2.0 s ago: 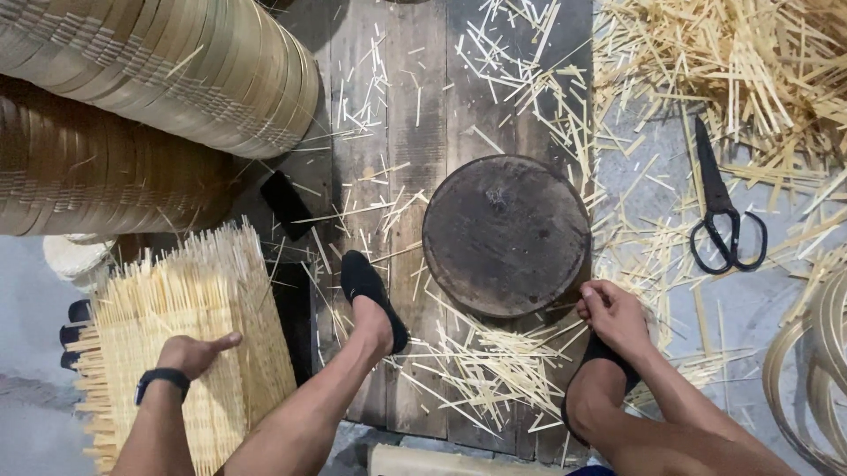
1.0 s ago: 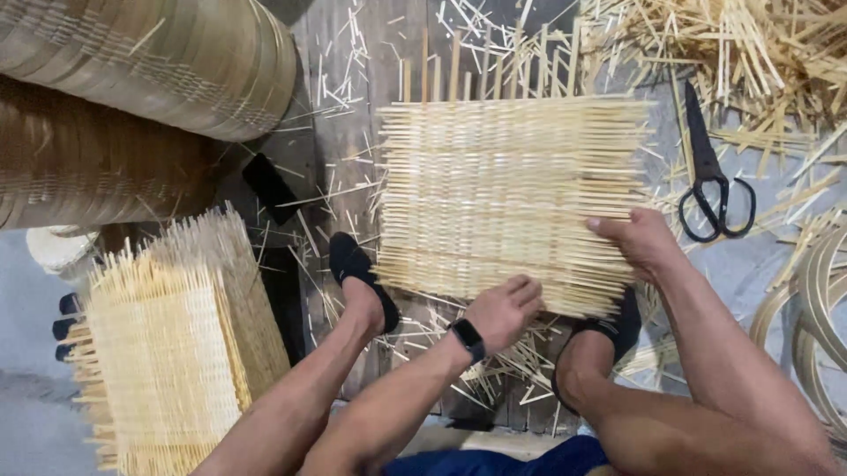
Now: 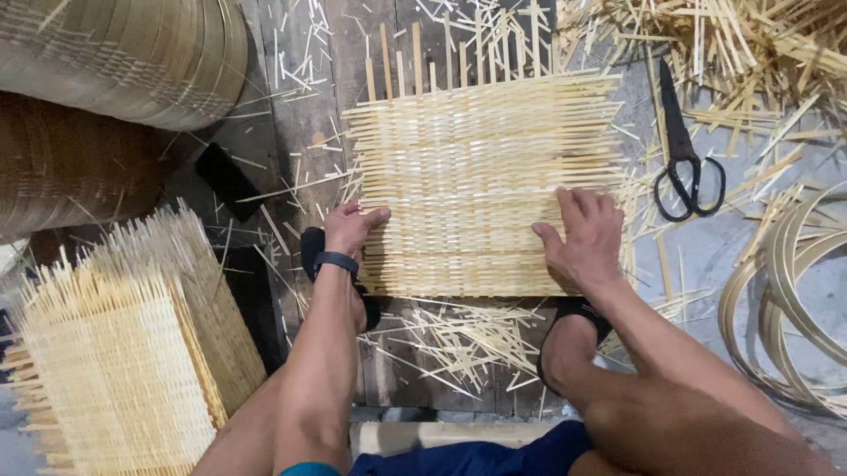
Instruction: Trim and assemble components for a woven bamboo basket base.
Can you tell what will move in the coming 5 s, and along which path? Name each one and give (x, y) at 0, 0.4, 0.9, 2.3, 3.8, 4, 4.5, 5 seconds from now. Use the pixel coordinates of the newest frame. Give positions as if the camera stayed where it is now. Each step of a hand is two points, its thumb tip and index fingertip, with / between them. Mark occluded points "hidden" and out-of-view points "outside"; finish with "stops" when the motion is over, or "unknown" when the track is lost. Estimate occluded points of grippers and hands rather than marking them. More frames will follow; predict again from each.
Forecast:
thin bamboo hoop: hidden hidden hidden (646, 114) (577, 342) (550, 307) (501, 195) (482, 153)
left hand: (387, 213)/(370, 204) (465, 269)/(490, 220) (450, 266)/(490, 228) (416, 139)/(456, 131) (413, 202)/(447, 264) (433, 211)/(442, 251) (347, 188)/(379, 208) (344, 192)/(365, 228)
right hand: (536, 231)/(558, 195) (541, 232)/(559, 197) (577, 227)/(606, 192) (771, 223)/(732, 193) (465, 244)/(518, 219) (518, 193)/(577, 188) (651, 110)/(630, 150) (686, 101)/(641, 153)

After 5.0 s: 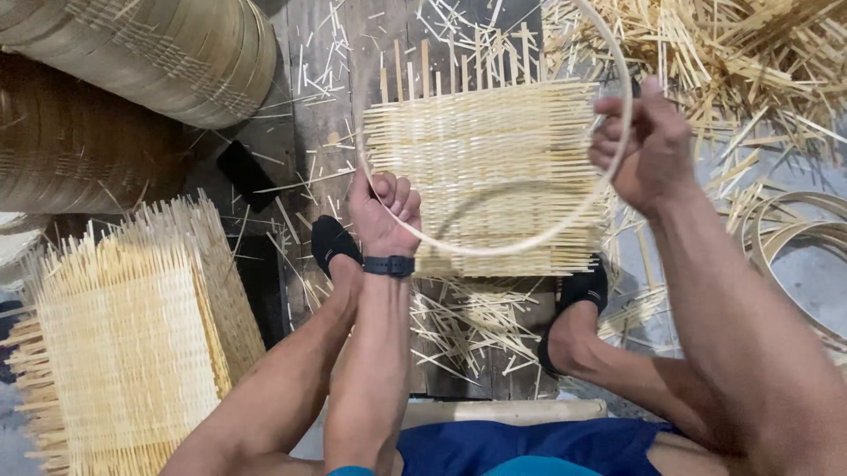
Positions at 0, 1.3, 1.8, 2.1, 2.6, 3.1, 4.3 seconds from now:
thin bamboo hoop: (492, 116) (474, 175) (471, 180) (478, 186) (475, 189) (478, 194) (476, 183)
left hand: (358, 162)/(377, 193) (391, 195)/(383, 189) (390, 197)/(382, 193) (397, 196)/(391, 194) (397, 204)/(391, 199) (407, 188)/(394, 169) (467, 119)/(462, 117)
right hand: (652, 77)/(619, 123) (555, 172)/(556, 150) (548, 174)/(556, 167) (556, 179)/(565, 174) (555, 180)/(564, 177) (489, 234)/(513, 188) (477, 115)/(477, 94)

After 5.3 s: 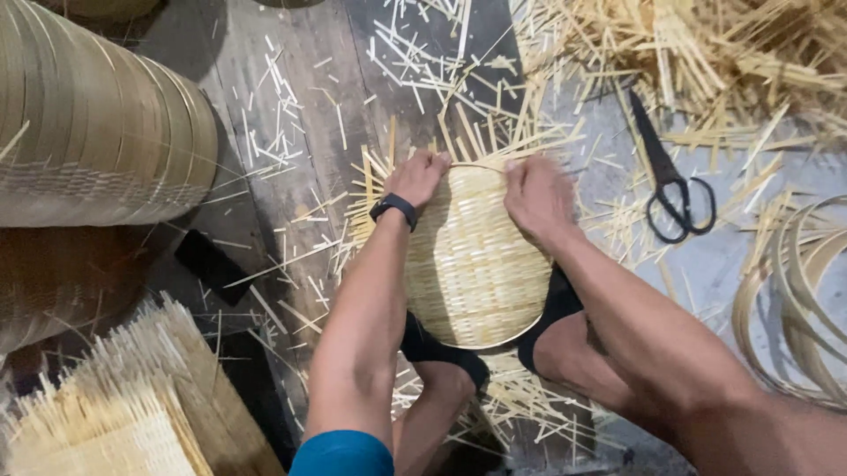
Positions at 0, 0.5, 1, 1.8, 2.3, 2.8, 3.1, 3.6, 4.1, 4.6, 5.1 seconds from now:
round dark wooden mold: hidden hidden hidden hidden (485, 243) (476, 250) (464, 212) (476, 255) (479, 244) (485, 247) (490, 251)
woven bamboo mat: (474, 251) (455, 234) (455, 249) (466, 274) (496, 263) (487, 261) (479, 225) (490, 267) (489, 257) (495, 258) (502, 262)
thin bamboo hoop: (474, 255) (460, 240) (457, 245) (461, 261) (487, 246) (478, 252) (467, 214) (478, 256) (481, 245) (486, 248) (492, 252)
large black scissors: (667, 175) (667, 175) (667, 175) (667, 175) (667, 175) (655, 184) (653, 188) (628, 224) (613, 253) (592, 213) (605, 198)
left hand: (445, 152)/(434, 164) (377, 205)/(371, 210) (363, 201)/(364, 215) (362, 254)/(373, 244) (336, 251)/(364, 252) (505, 222)/(412, 242) (500, 237)/(417, 189) (504, 277)/(458, 200) (508, 274)/(461, 199) (516, 275)/(462, 203) (502, 298)/(485, 210)
right hand: (504, 155)/(509, 183) (377, 189)/(425, 186) (435, 148)/(446, 130) (531, 256)/(540, 247) (613, 209)/(595, 224) (640, 221)/(679, 199) (641, 241)/(662, 225) (606, 241)/(621, 258) (585, 264)/(606, 268) (605, 228)/(631, 228) (619, 215)/(632, 209)

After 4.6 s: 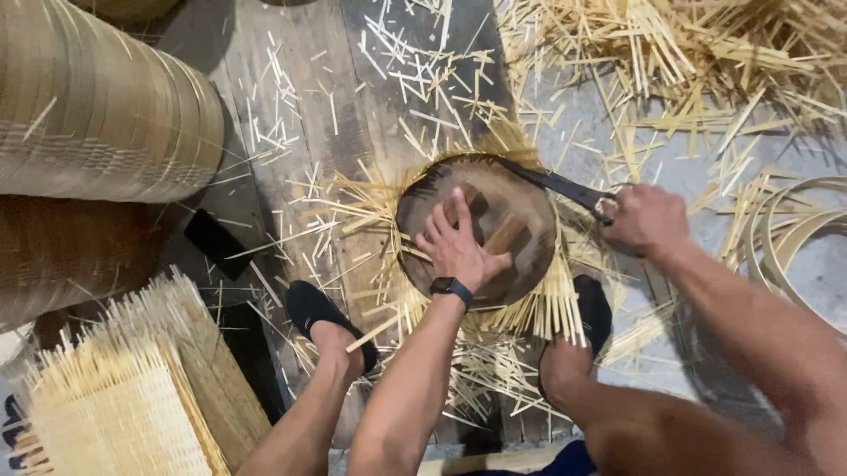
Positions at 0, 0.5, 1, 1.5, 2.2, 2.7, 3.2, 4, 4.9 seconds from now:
large black scissors: (585, 197) (595, 183) (578, 188) (568, 190) (558, 178) (533, 175) (546, 183) (595, 170) (562, 171)
left hand: (509, 258)/(454, 186) (494, 280)/(474, 193) (493, 280)/(461, 208) (513, 220)/(428, 209) (524, 252)/(453, 197) (505, 276)/(467, 204) (489, 285)/(486, 220) (456, 287)/(489, 257) (503, 216)/(428, 215)
right hand: (601, 214)/(629, 214) (616, 201)/(631, 196) (604, 199)/(621, 199) (594, 206)/(609, 198) (577, 198)/(612, 191) (564, 184)/(592, 175) (584, 182)/(577, 167) (599, 187)/(622, 193) (585, 181)/(600, 182)

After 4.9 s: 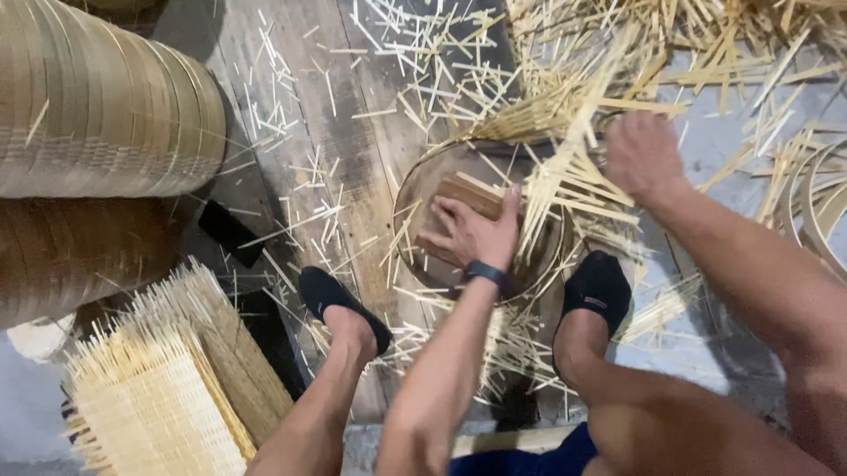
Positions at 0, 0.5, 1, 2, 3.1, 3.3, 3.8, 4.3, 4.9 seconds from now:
round dark wooden mold: (480, 221) (480, 221) (482, 228) (488, 233) (496, 228) (495, 229) (501, 212) (491, 211) (516, 201)
thin bamboo hoop: (480, 221) (486, 219) (478, 230) (492, 229) (485, 218) (482, 224) (480, 215) (461, 242) hidden
large black scissors: (578, 142) (558, 144) (555, 156) (685, 169) (621, 163) stops
left hand: (512, 196)/(434, 199) (526, 225)/(452, 190) (521, 256)/(475, 190) (423, 175)/(405, 167) (407, 200)/(405, 213) (413, 216)/(415, 218) (426, 257)/(439, 253) (438, 260)/(441, 258) (454, 226)/(437, 189)
right hand: (603, 151)/(621, 151) (615, 151)/(630, 148) (615, 159)/(628, 146) (682, 194)/(711, 194) (572, 223)/(581, 224) (572, 224)/(574, 230) (575, 234)/(578, 243) (561, 233)/(567, 233) (500, 233)/(488, 217)

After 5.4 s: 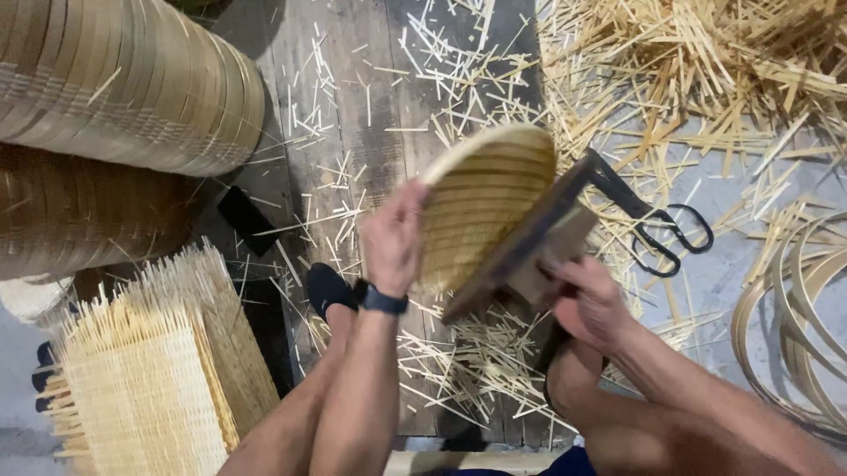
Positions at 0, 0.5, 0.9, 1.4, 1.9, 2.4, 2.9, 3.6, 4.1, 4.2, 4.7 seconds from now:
round dark wooden mold: (527, 238) (676, 212) (657, 220) (500, 225) (482, 220) (476, 218) (476, 218) hidden hidden hidden hidden
woven bamboo mat: (479, 214) (432, 199) outside outside outside outside outside hidden hidden hidden hidden
thin bamboo hoop: (479, 209) (432, 199) outside outside outside outside outside hidden hidden hidden hidden
woven bamboo mat: (139, 394) (139, 394) (139, 394) (139, 394) (141, 392) (128, 384) (137, 381) (473, 217) (465, 210) stops
left hand: (414, 197)/(419, 186) (411, 270)/(417, 267) (416, 124)/(427, 130) (425, 218)/(419, 211) (375, 285)/(369, 275) (365, 329)/(362, 321) (358, 322)/(353, 319) (497, 319)/(517, 287) (401, 229)/(392, 224) stops
right hand: (553, 267)/(537, 246) (704, 265)/(682, 232) (690, 270)/(668, 237) (590, 223)/(559, 223) (542, 259)/(540, 274) (536, 264)/(535, 287) (540, 270)/(537, 289) (591, 199)/(576, 205) (568, 201)/(564, 194) (564, 210)/(566, 199) (572, 219)/(573, 206)

